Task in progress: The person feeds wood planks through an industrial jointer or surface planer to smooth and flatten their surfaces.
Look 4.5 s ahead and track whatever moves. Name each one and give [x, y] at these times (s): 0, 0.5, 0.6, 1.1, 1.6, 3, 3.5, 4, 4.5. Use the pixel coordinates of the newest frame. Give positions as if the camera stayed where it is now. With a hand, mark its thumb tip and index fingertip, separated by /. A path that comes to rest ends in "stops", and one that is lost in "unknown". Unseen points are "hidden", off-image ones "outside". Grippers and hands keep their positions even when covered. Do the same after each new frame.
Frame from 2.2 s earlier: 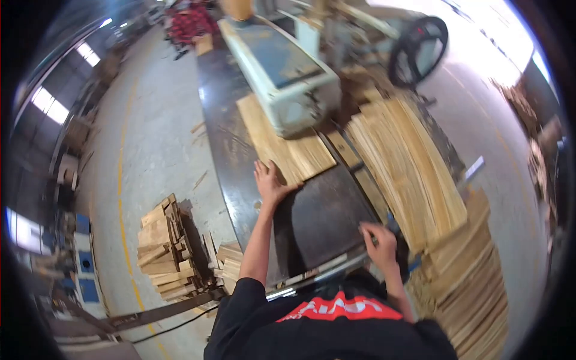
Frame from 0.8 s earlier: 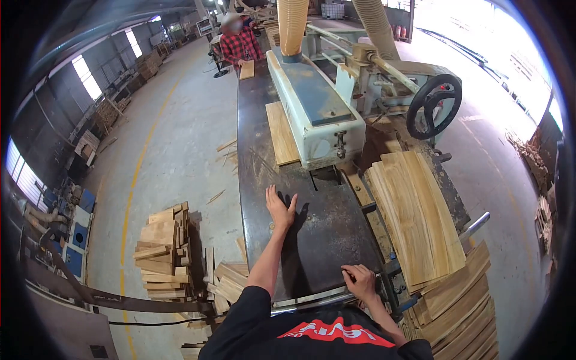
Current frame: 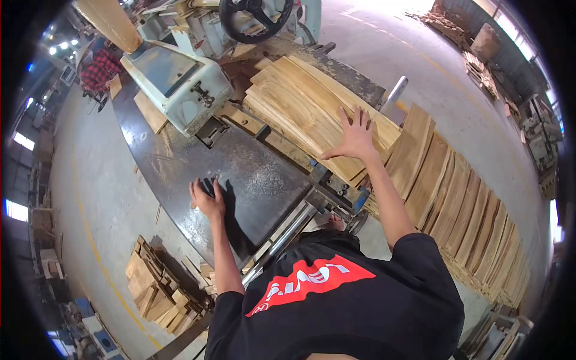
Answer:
light wooden plank: [313, 108] [291, 133] [282, 149] [253, 202] [244, 163] [205, 135] stops
wide wooden plank: hidden [322, 117] [322, 117] [322, 117] [322, 117] [321, 117] [319, 124] [308, 140] [255, 212]
left hand: [214, 182]/[197, 179] [268, 208]/[243, 197] [309, 233]/[269, 206] [306, 246]/[252, 231] [291, 209]/[254, 195] [231, 158]/[198, 152] [331, 197]/[291, 167] [342, 227]/[296, 189] [304, 270]/[258, 258]
right hand: [324, 158]/[343, 108] [314, 173]/[326, 137] [319, 180]/[305, 167] [292, 203]/[288, 195] [273, 203]/[265, 187] [369, 144]/[391, 121] [363, 153]/[387, 139] [346, 179]/[335, 160] [307, 220]/[292, 206]

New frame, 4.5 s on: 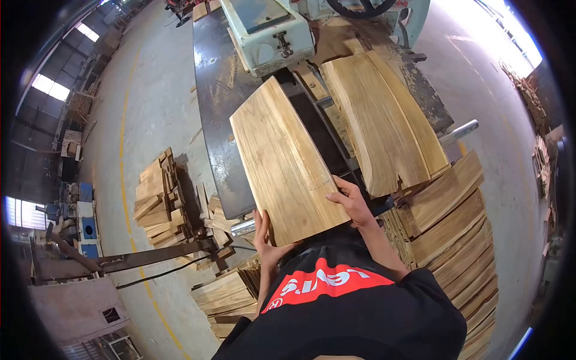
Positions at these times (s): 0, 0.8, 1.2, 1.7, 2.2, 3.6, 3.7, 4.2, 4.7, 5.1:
wide wooden plank: [284, 164] [277, 127] [271, 105] [258, 81] [259, 82] [220, 69] stops
wooden plank with notched end: [373, 124] [373, 124] [373, 124] [373, 124] [373, 124] [354, 137] [344, 138] [280, 160] [286, 141] [284, 123]
left hand: [299, 242]/[265, 210] [299, 200]/[271, 171] [292, 176]/[263, 147] [278, 146]/[251, 120] [267, 125]/[243, 103] [337, 225]/[315, 166] [337, 229]/[315, 171] [313, 241]/[273, 198] [310, 216]/[283, 178] [315, 193]/[284, 157]
right hand: [326, 196]/[320, 177] [309, 169]/[308, 154] [298, 139]/[298, 129] [284, 111]/[284, 102] [334, 131]/[348, 111] [369, 152]/[369, 152] [355, 159]/[355, 155] [307, 179]/[302, 177] [308, 184]/[312, 162] [310, 164]/[313, 143]

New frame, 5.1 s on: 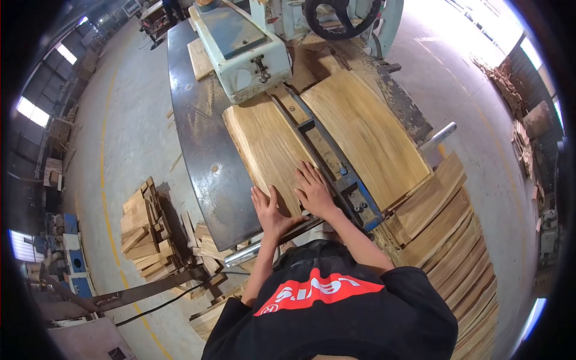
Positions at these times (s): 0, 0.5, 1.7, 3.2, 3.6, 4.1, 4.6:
wooden plank with notched end: [268, 151] [258, 135] [240, 109] [209, 81] stops
wide golden wooden plank: [367, 137] [367, 137] [364, 134] [291, 186] [275, 183] [270, 158] [256, 131]
left hand: [305, 218]/[271, 185] [293, 195]/[258, 163] [260, 141]/[229, 126] [319, 261]/[270, 218] [296, 248]/[263, 217] [298, 226]/[259, 196] [280, 193]/[242, 164]
right hand: [297, 190]/[298, 169] [284, 161]/[284, 147] [403, 173]/[422, 164] [336, 189]/[334, 172] [306, 205]/[307, 188] [290, 189]/[290, 173] [274, 154]/[274, 143]

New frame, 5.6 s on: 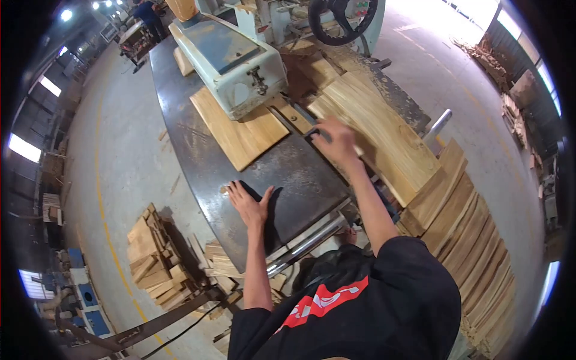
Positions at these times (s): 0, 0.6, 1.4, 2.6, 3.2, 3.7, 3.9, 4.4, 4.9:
narrow golden wooden plank: [378, 135] [373, 139] [300, 201] [272, 142] [264, 132] [168, 47] stops
wooden plank with knot: hidden hidden [374, 138] [374, 138] [374, 138] [373, 133] [372, 122] [294, 161] [271, 197]
left hand: [270, 188]/[234, 181] [263, 191]/[238, 186] [345, 254]/[301, 228] [303, 180]/[272, 159] [289, 158]/[249, 142] [280, 156]/[254, 148] [288, 170]/[268, 162] [351, 246]/[317, 217] [334, 267]/[289, 249]
right hand: [316, 137]/[318, 128] [384, 155]/[397, 127] [321, 200]/[323, 194] [285, 163]/[284, 151] [349, 152]/[355, 136] [412, 147]/[428, 143] [425, 147]/[439, 144] [389, 191]/[400, 185] [325, 210]/[339, 202]

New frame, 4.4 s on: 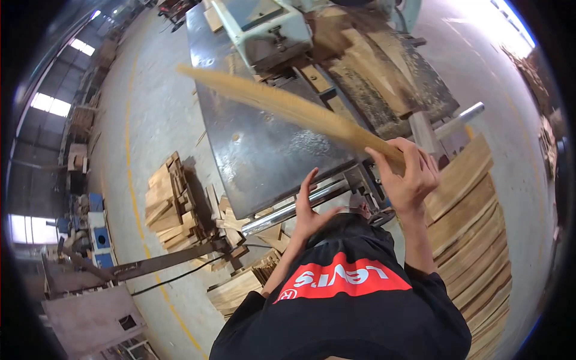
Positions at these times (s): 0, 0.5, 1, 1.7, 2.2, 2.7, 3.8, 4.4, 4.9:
wooden plank with knot: [292, 108] [280, 150] [293, 147] [288, 119] [280, 95] [271, 82] [235, 44] stops
left hand: [343, 209]/[313, 171] [326, 230]/[283, 200] [309, 218]/[278, 191] [300, 173]/[270, 146] [282, 140]/[253, 118] [273, 176]/[251, 162] [377, 296]/[383, 292] [301, 346]/[303, 339] [288, 340]/[297, 331]
right hand: [380, 148]/[392, 143] [325, 168]/[342, 163] [320, 180]/[325, 157] [303, 134]/[304, 124] [287, 104]/[286, 98] [273, 88]/[275, 85] [343, 249]/[342, 244] [336, 244]/[343, 239] [276, 317]/[283, 306]

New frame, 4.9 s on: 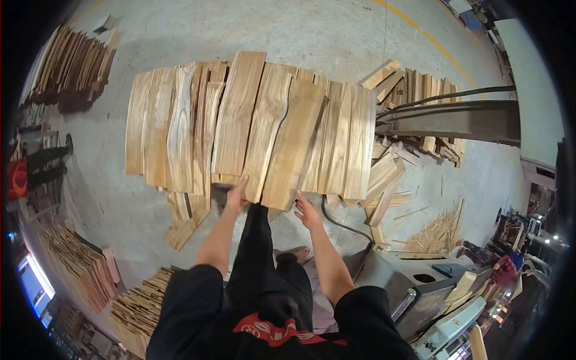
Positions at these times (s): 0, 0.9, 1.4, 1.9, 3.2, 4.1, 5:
wooden plank with notched end: hidden [459, 288] [459, 288] [459, 288] [459, 288] [459, 289] [412, 352]
wide tan wooden plank: [294, 142] [319, 224] [404, 323] outside outside stops
narrow wavy-edged wooden plank: [266, 132] [279, 215] [411, 305] [399, 350] [437, 300] hidden hidden
left hand: [247, 177]/[246, 182] [281, 229]/[275, 221] [372, 326]/[381, 312] [376, 347]/[383, 338] [425, 302]/[421, 302] [461, 280]/[459, 266] [387, 348]/[402, 330]
right hand: [298, 192]/[297, 196] [312, 250]/[313, 244] [368, 341]/[365, 331] outside [414, 331]/[416, 326] [439, 306]/[439, 311] outside

